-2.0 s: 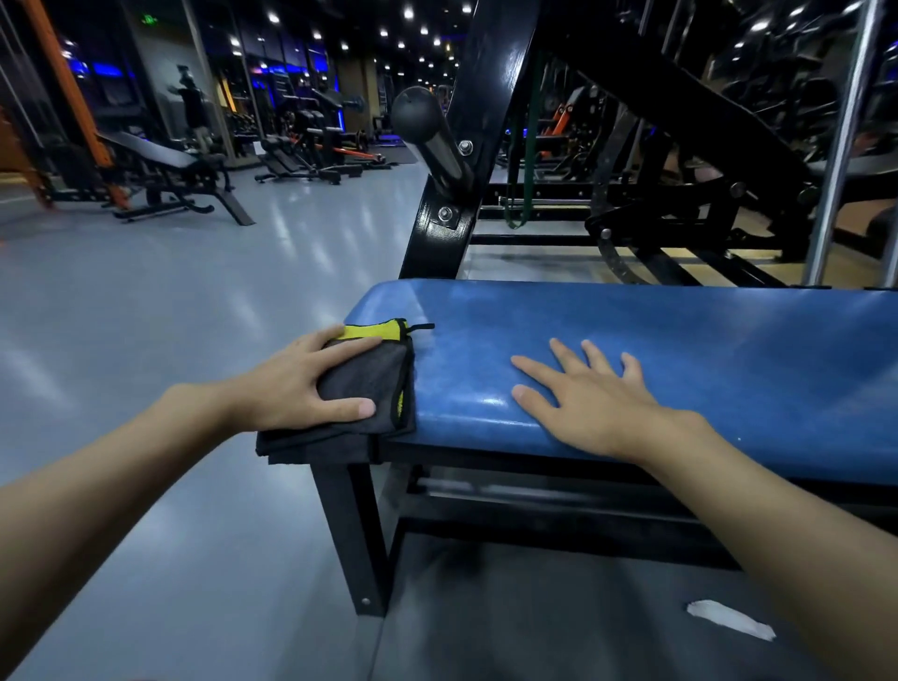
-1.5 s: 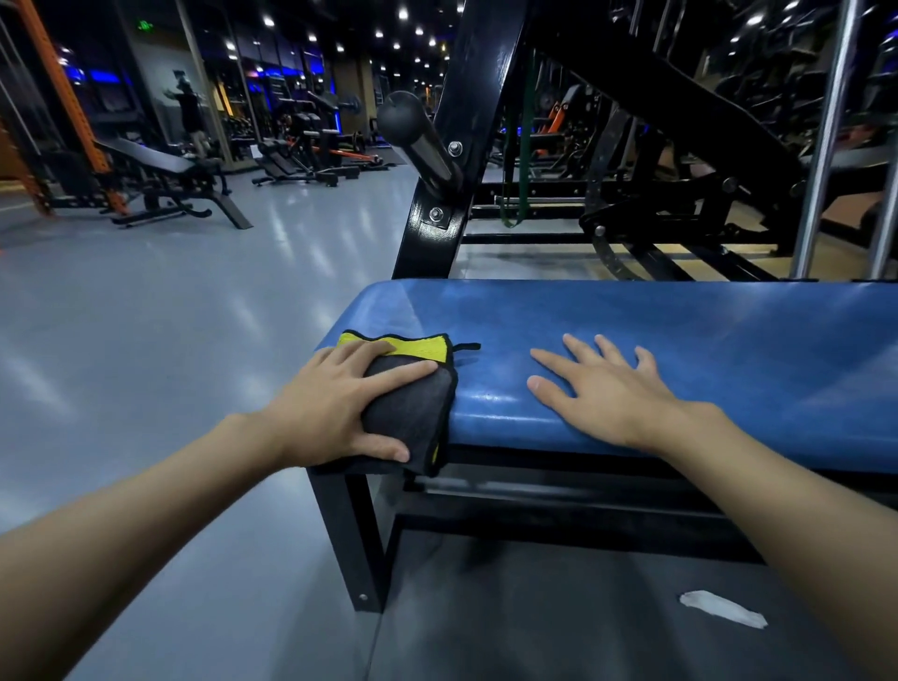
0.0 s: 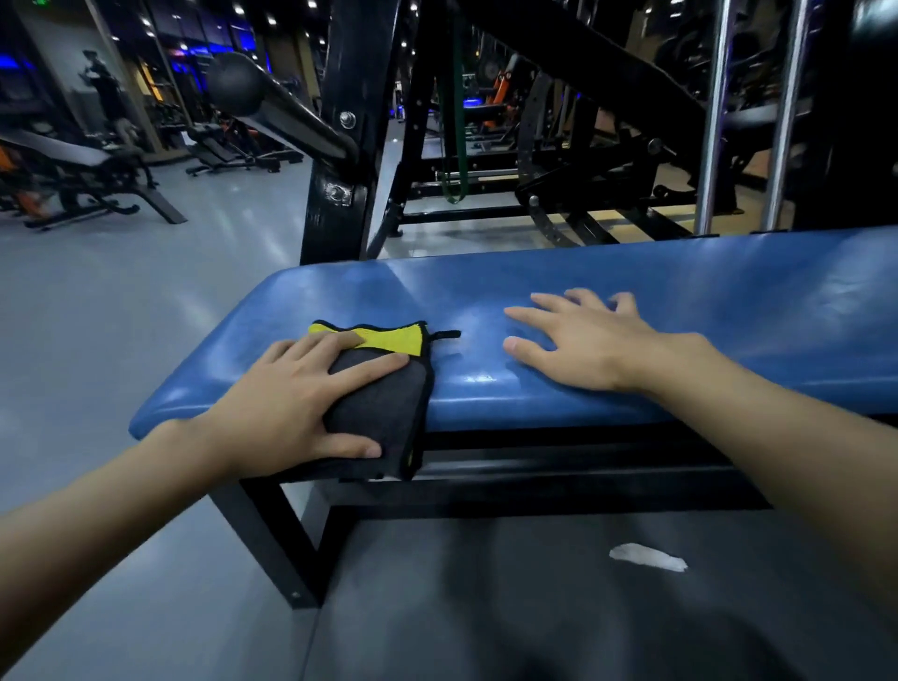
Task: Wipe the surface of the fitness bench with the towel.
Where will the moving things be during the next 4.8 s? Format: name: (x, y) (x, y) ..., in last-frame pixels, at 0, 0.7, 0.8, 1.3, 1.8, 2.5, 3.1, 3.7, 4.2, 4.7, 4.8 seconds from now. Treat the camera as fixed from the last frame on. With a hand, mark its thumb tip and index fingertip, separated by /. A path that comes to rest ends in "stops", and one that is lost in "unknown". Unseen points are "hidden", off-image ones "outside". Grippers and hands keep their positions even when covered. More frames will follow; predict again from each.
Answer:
dark gray and yellow towel: (363, 397) (463, 393) (498, 392) (515, 389) (584, 391) (662, 386) (769, 384) (863, 371) outside outside outside
left hand: (383, 441)/(398, 353) (494, 433)/(500, 343) (533, 429)/(534, 340) (546, 430)/(554, 336) (610, 437)/(622, 341) (705, 426)/(702, 334) (692, 408)/(660, 327) (696, 410)/(690, 355) (767, 408)/(737, 345) (779, 409)/(753, 344) (833, 403)/(818, 331)
right hand: (507, 340)/(507, 311) (621, 349)/(598, 317) (619, 348)/(599, 315) (680, 341)/(657, 311) (714, 343)/(686, 311) (797, 344)/(757, 318) (714, 380)/(715, 349) (783, 363)/(806, 329) (878, 370)/outside outside outside

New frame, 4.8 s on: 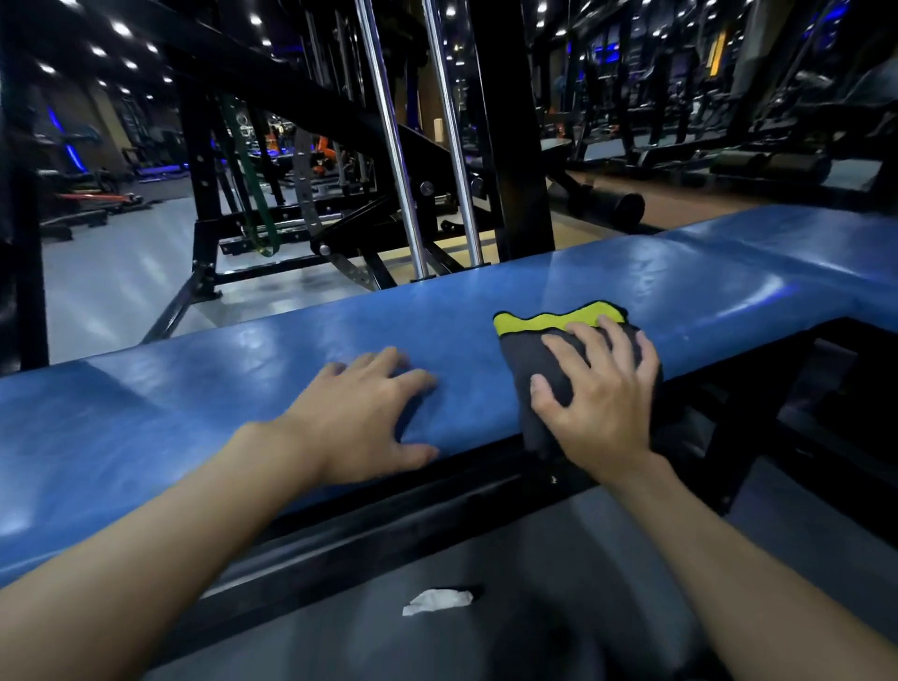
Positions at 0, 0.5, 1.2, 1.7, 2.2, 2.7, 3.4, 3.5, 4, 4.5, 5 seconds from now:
dark gray and yellow towel: (575, 376) (589, 368) (690, 331) (757, 307) (800, 285) (788, 285) (734, 265) (731, 265) (710, 255) (701, 255) (664, 245)
left hand: (439, 447)/(437, 375) (484, 422)/(487, 364) (588, 390)/(590, 331) (629, 370)/(601, 328) (716, 321)/(691, 295) (724, 290)/(688, 285) (695, 281)/(658, 263) (696, 281)/(658, 264) (683, 282)/(648, 260) (663, 274)/(627, 254) (640, 267)/(601, 253)
right hand: (539, 373)/(553, 343) (544, 359)/(559, 340) (650, 318)/(658, 307) (719, 292)/(726, 284) (764, 265)/(770, 262) (750, 272)/(768, 259) (707, 263)/(710, 245) (707, 260)/(706, 241) (686, 252)/(687, 241) (679, 250)/(676, 233) (643, 240)/(636, 227)

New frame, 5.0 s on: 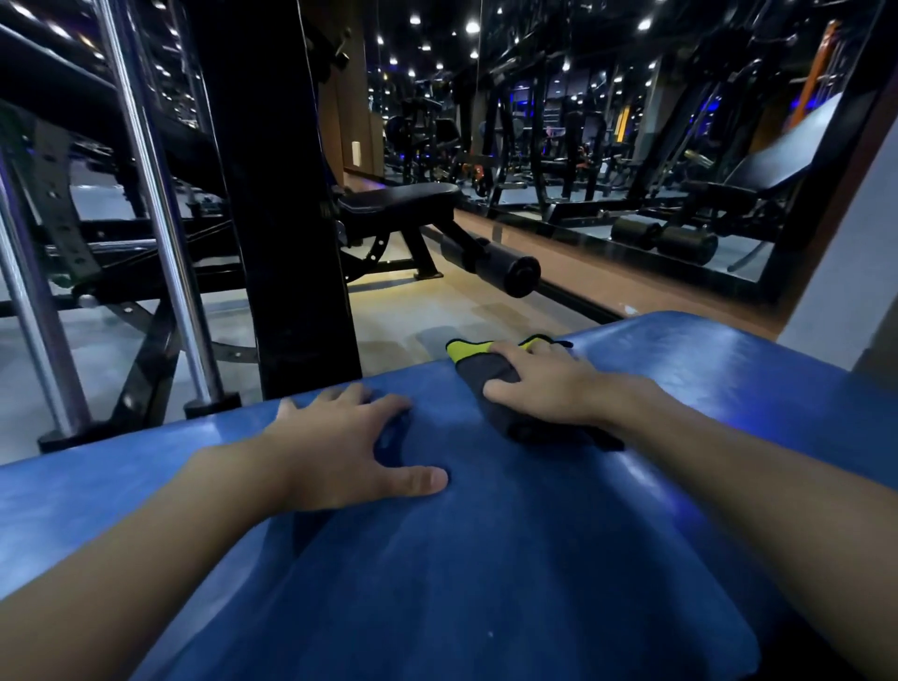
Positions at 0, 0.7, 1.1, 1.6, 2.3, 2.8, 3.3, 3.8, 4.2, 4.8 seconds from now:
dark gray and yellow towel: (519, 389) (436, 390) (447, 387) (398, 403) (321, 429) (265, 450) (264, 446) (134, 494) (149, 479) (157, 482)
left hand: (446, 477)/(414, 400) (338, 466)/(320, 402) (278, 493)/(270, 418) (212, 519)/(216, 432) (292, 394)/(287, 348) (340, 411)/(321, 380) (341, 412)/(329, 383) (213, 454)/(225, 407) (228, 438)/(206, 392) (236, 444)/(231, 394)
right hand: (482, 386)/(484, 347) (359, 380)/(387, 361) (389, 370)/(406, 349) (321, 388)/(343, 365) (366, 373)/(368, 351) (387, 394)/(390, 371) (372, 404)/(378, 373) (281, 464)/(291, 430) (276, 473)/(292, 430) (233, 446)/(254, 416)

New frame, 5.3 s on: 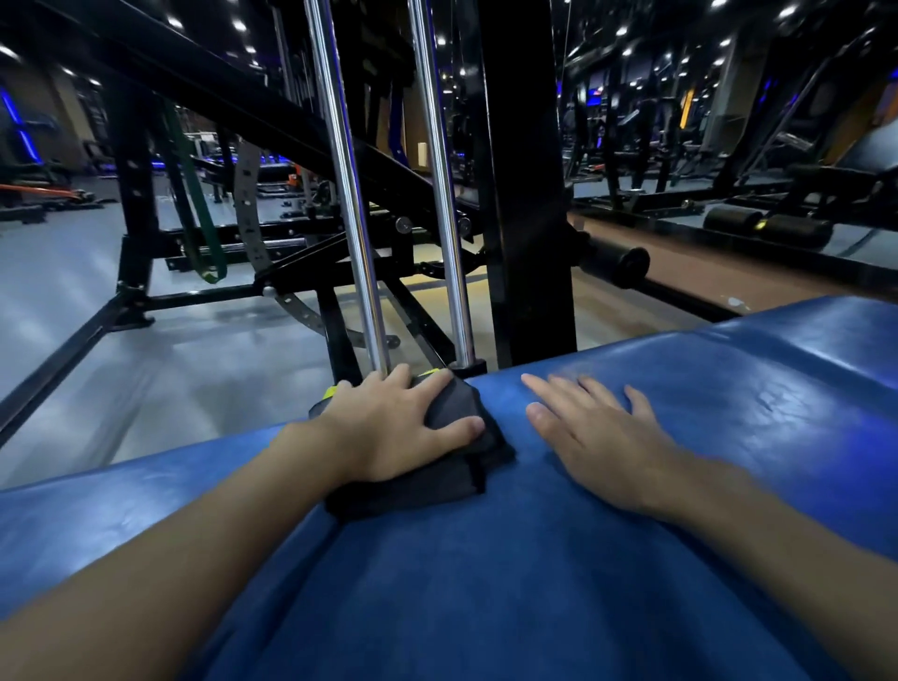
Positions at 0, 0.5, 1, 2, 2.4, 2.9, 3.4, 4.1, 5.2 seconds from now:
dark gray and yellow towel: (413, 442) (416, 436) (376, 444) (179, 504) (208, 488) (128, 510) (86, 529) outside outside
left hand: (483, 421)/(452, 374) (478, 403)/(454, 368) (445, 406)/(432, 376) (245, 453)/(267, 417) (275, 447)/(291, 411) (213, 453)/(216, 425) (152, 486)/(183, 432) (3, 521)/(73, 455) outside
right hand: (538, 402)/(525, 369) (540, 402)/(527, 380) (450, 411)/(453, 375) (378, 449)/(389, 409) (314, 472)/(323, 429) (310, 474)/(320, 432) (225, 472)/(254, 416) (135, 533)/(167, 437) outside/(6, 501)

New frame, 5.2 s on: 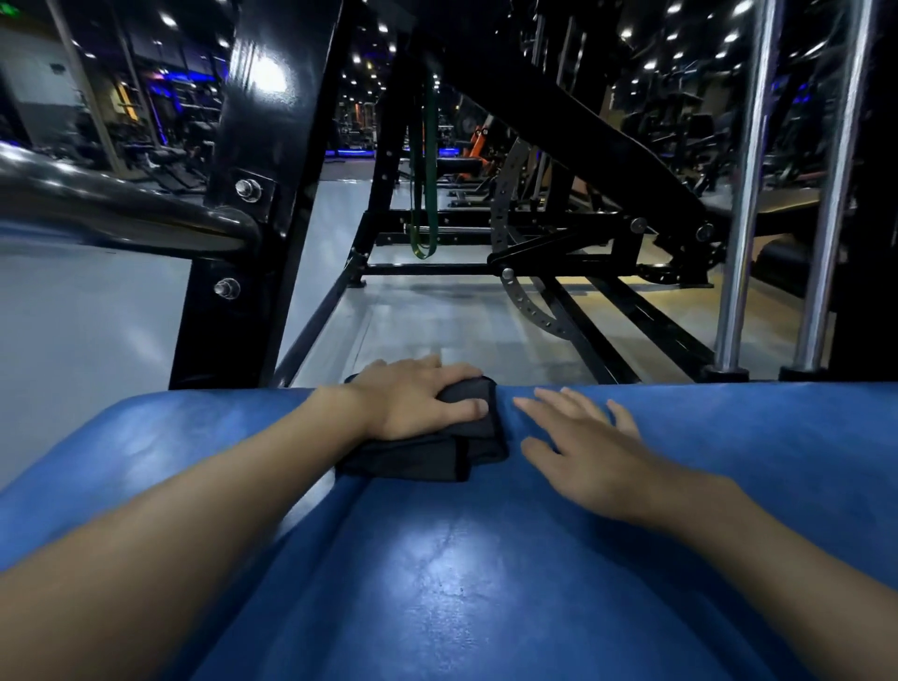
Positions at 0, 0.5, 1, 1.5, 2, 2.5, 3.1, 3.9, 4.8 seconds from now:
dark gray and yellow towel: (422, 428) (339, 429) (227, 433) (202, 430) (154, 425) (142, 441) (130, 429) (75, 479) outside
left hand: (488, 403)/(482, 374) (408, 398)/(405, 381) (289, 396)/(299, 371) (260, 387)/(267, 372) (190, 373)/(185, 364) (174, 390)/(149, 389) (164, 391)/(177, 379) (110, 433)/(123, 406) (37, 534)/(44, 478)
right hand: (523, 432)/(511, 394) (412, 424)/(416, 392) (323, 417)/(336, 393) (283, 430)/(306, 402) (211, 456)/(246, 411) (204, 459)/(244, 412) (205, 457)/(244, 413) (203, 462)/(246, 415) (121, 540)/(169, 473)

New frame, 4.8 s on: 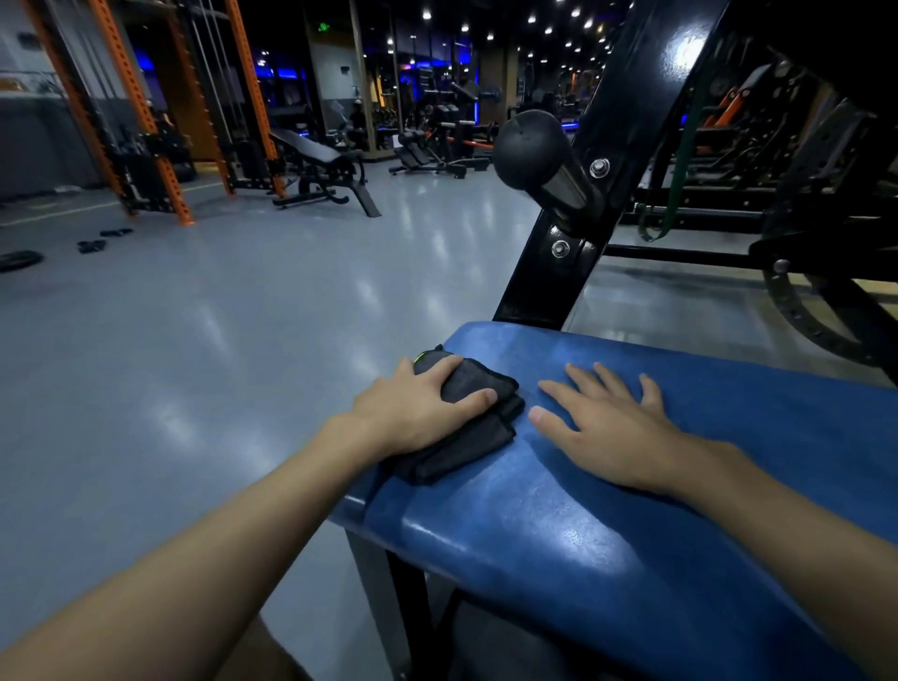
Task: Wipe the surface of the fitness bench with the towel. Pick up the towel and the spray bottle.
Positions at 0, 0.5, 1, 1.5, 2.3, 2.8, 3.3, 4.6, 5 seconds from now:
dark gray and yellow towel: (448, 416) (429, 429) (423, 442) (420, 477) (521, 453) (529, 485) outside hidden hidden
left hand: (493, 389)/(462, 360) (478, 397)/(449, 369) (468, 408)/(445, 380) (484, 455)/(467, 403) (514, 431)/(505, 386) (538, 520)/(531, 412) outside unknown
right hand: (533, 408)/(538, 377) (530, 432)/(533, 390) (554, 458)/(553, 406) (588, 463)/(586, 410) (565, 412)/(565, 363) (538, 493)/(543, 403) outside unknown

